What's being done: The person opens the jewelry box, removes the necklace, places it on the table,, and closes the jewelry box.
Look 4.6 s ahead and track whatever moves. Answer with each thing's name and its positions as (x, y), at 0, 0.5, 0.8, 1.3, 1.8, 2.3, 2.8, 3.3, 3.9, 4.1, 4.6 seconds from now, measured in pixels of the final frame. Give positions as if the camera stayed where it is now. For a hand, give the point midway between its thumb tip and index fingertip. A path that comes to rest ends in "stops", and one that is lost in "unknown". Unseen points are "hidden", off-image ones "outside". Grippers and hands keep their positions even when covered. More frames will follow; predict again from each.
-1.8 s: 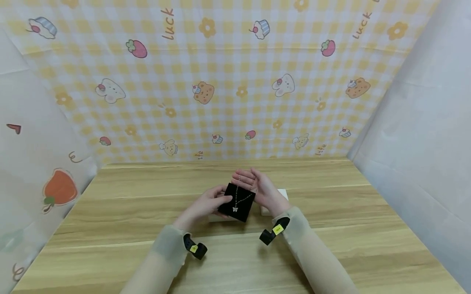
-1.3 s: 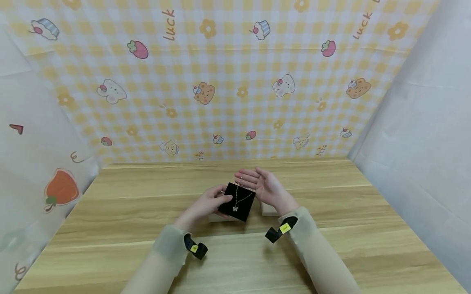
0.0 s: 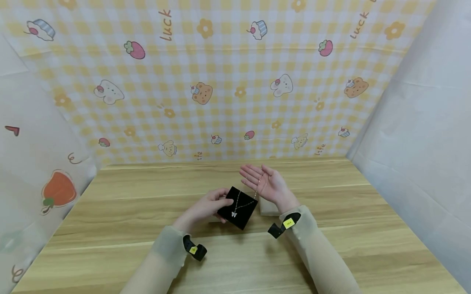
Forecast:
butterfly pendant necklace: (245, 198) (246, 197) (247, 197) (249, 196) (250, 196) (251, 195) (251, 195) (252, 194) stops

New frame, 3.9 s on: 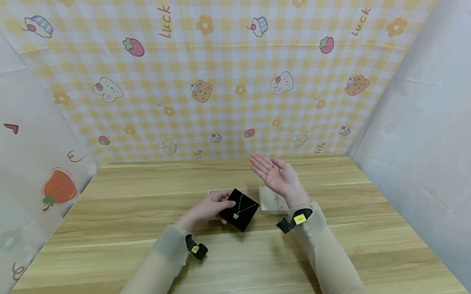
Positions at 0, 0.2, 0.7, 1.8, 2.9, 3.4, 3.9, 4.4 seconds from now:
black square foam insert: (240, 210) (240, 209) (240, 209) (239, 209) (239, 209) (239, 209) (238, 208) (230, 203)
butterfly pendant necklace: (252, 193) (252, 192) (252, 190) (253, 185) (255, 179) (258, 172) (258, 167) (256, 169)
left hand: (233, 203) (233, 203) (233, 203) (233, 203) (233, 204) (233, 204) (232, 202) (224, 198)

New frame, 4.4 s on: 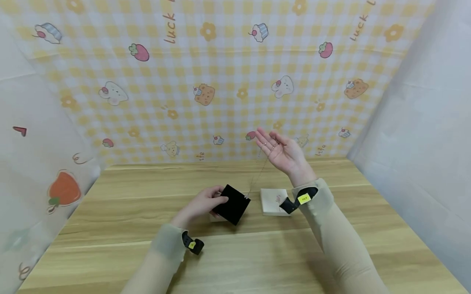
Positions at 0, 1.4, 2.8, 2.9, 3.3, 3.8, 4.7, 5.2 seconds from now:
black square foam insert: (232, 204) (219, 191) (219, 192) (219, 192) (219, 193) stops
butterfly pendant necklace: (258, 170) (246, 193) (251, 186) (251, 185) (253, 185) (255, 186) stops
left hand: (226, 199) (210, 184) (211, 186) (212, 186) (212, 187) stops
right hand: (272, 132) (255, 160) (256, 157) (257, 157) (261, 157) (264, 157) (266, 159) (267, 161)

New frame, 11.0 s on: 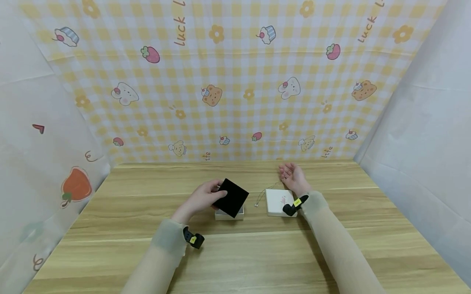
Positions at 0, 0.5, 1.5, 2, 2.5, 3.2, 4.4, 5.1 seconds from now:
right hand: (286, 163) (290, 161) (295, 163) (293, 162) (296, 163) (304, 163) (314, 161) (315, 161)

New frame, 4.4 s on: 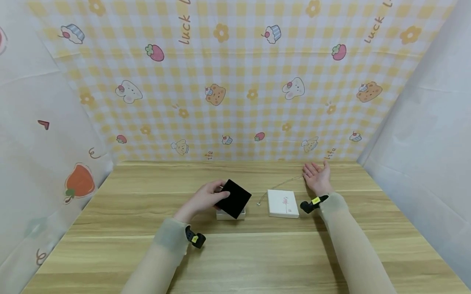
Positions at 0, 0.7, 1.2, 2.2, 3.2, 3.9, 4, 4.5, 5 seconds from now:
black square foam insert: (233, 198) (233, 198) (233, 191) (229, 179) stops
left hand: (227, 192) (227, 192) (224, 185) (219, 176) (220, 180) (219, 178) (218, 176) (215, 172) (216, 177)
right hand: (317, 162) (318, 162) (312, 161) (248, 177) (244, 182) stops

